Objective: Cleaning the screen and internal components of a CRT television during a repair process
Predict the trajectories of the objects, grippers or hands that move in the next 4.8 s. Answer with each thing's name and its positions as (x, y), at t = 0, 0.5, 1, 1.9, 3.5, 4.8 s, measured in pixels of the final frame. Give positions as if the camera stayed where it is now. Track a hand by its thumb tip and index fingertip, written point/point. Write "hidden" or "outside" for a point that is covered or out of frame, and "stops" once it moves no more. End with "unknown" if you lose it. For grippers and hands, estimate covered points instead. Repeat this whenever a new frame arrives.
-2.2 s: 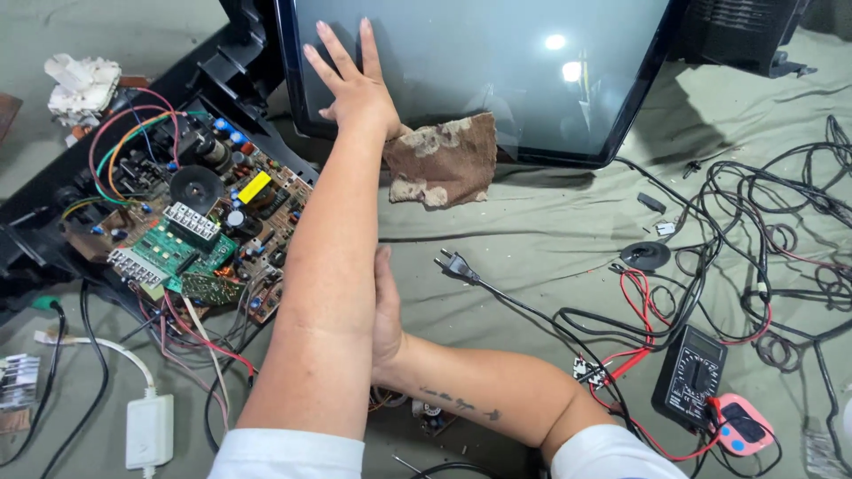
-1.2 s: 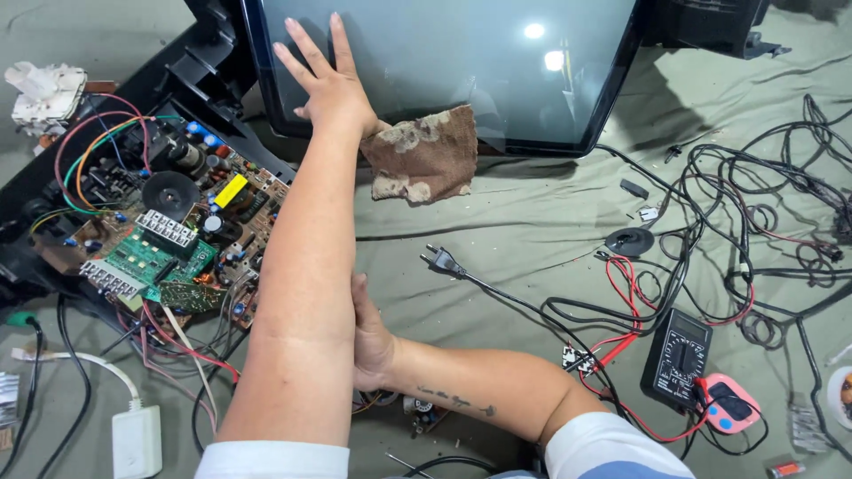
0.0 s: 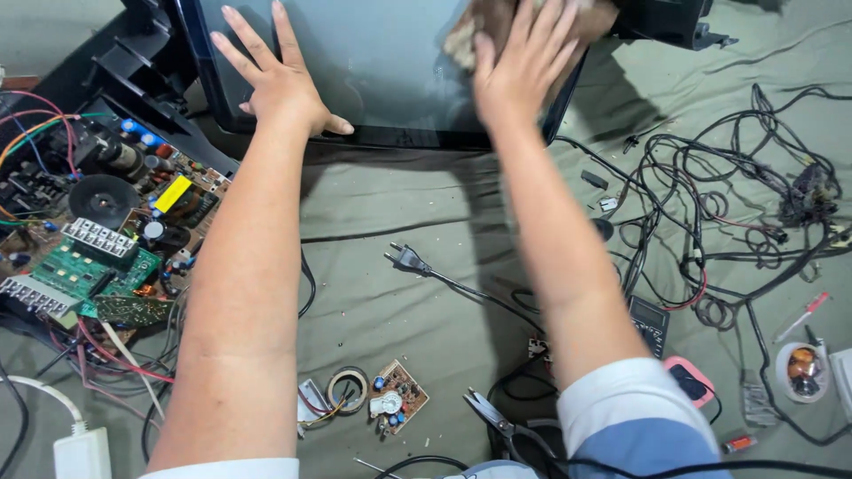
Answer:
brown cleaning cloth: (513, 27) (489, 58) (457, 39) (504, 115) outside outside
right hand: (470, 41)/outside (466, 105)/(480, 29) (447, 86)/(451, 16) (455, 163)/(492, 88) outside outside

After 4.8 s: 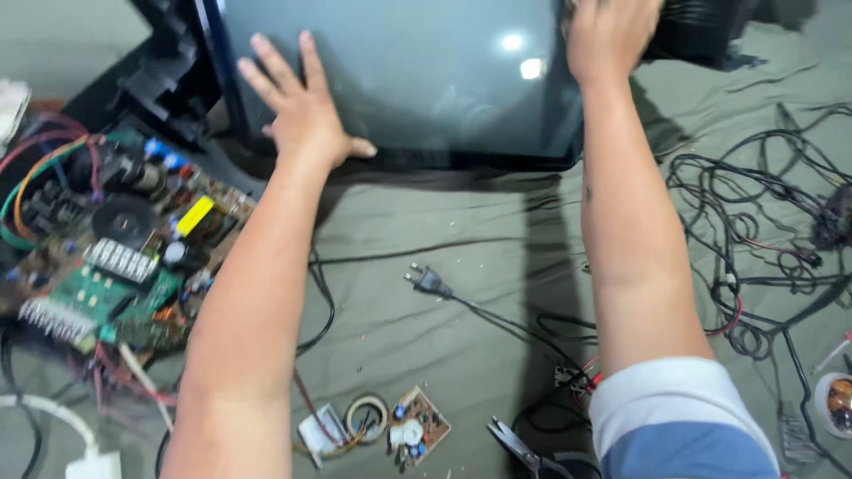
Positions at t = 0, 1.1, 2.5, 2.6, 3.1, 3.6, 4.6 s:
brown cleaning cloth: (570, 13) (460, 135) (425, 150) (448, 133) (420, 129) (432, 103) (460, 40)
left hand: (376, 151)/(300, 37) (374, 145)/(297, 36) (369, 141)/(303, 40) (379, 150)/(303, 38) (361, 144)/(303, 38) (379, 152)/(301, 37) (499, 150)/(492, 86)
right hand: (584, 1)/outside (470, 158)/(433, 133) (428, 176)/(395, 152) (456, 170)/(425, 134) (406, 178)/(399, 104) unknown

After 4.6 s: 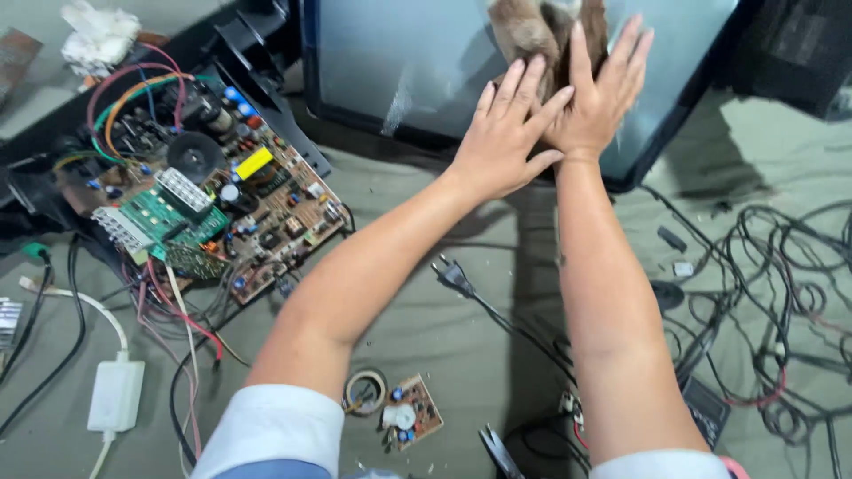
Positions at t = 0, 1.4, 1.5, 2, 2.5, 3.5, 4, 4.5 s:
brown cleaning cloth: (546, 37) (293, 23) (302, 42) (341, 125) (375, 58) (424, 77) (447, 77) (364, 92)
left hand: (560, 158)/(568, 90) (315, 17)/(320, 35) (323, 51)/(310, 56) (380, 104)/(339, 132) (455, 102)/(416, 56) (444, 140)/(433, 107) (461, 145)/(462, 108) (430, 121)/(397, 88)

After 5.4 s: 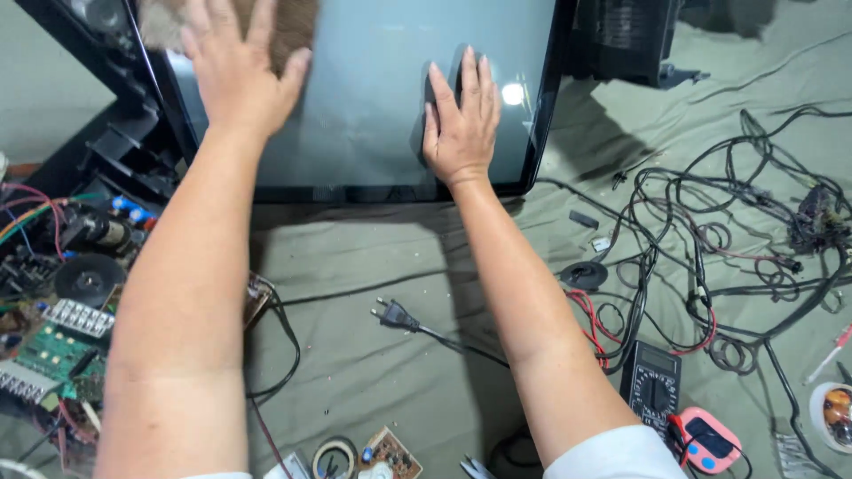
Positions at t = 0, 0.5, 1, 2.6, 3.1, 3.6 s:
brown cleaning cloth: (233, 24) (312, 141) (316, 157) hidden hidden (554, 116)
black plastic TV back cover: (626, 40) (626, 40) (619, 20) (641, 45) (633, 43) (677, 77)
left hand: (316, 73)/(287, 12) (369, 198)/(345, 154) (337, 215)/(350, 170) unknown
right hand: (430, 107)/(433, 66) (451, 75)/(489, 21) outside (575, 169)/(581, 184) (576, 181)/(582, 200) (579, 206)/(580, 179)

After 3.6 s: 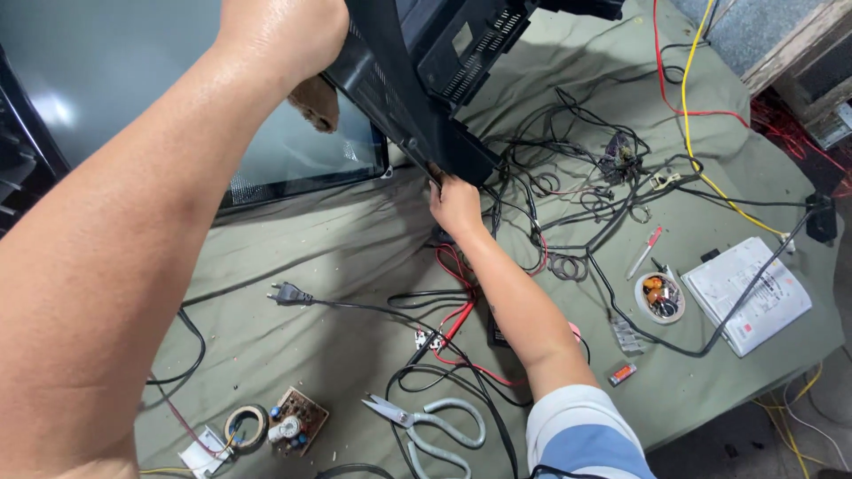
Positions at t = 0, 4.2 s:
brown cleaning cloth: (315, 102) (238, 18)
black plastic TV back cover: (433, 67) (412, 121)
left hand: outside/(325, 30) (231, 41)/(236, 35)
right hand: (433, 184)/(428, 161) (519, 161)/(554, 160)

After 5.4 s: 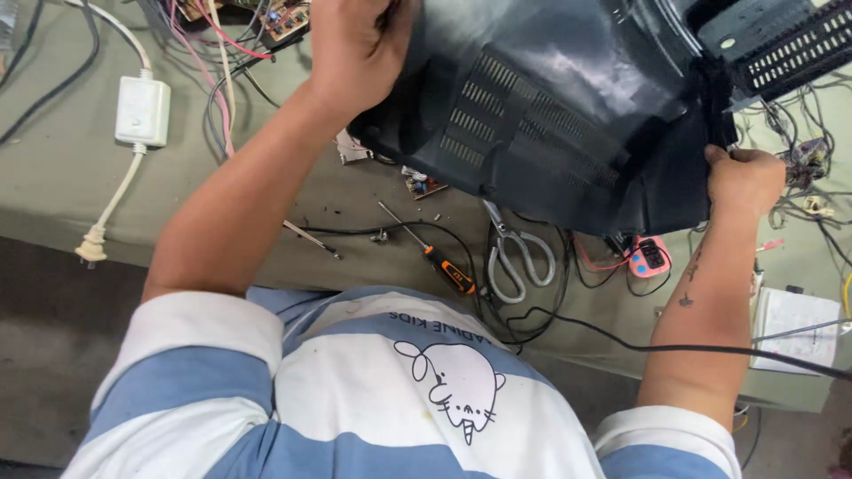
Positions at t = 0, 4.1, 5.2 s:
brown cleaning cloth: hidden (301, 198) (386, 201)
black plastic TV back cover: (572, 100) (527, 107) (510, 132)
right hand: (710, 150)/(726, 162) (557, 417)/(470, 400) (411, 270)/(448, 180)

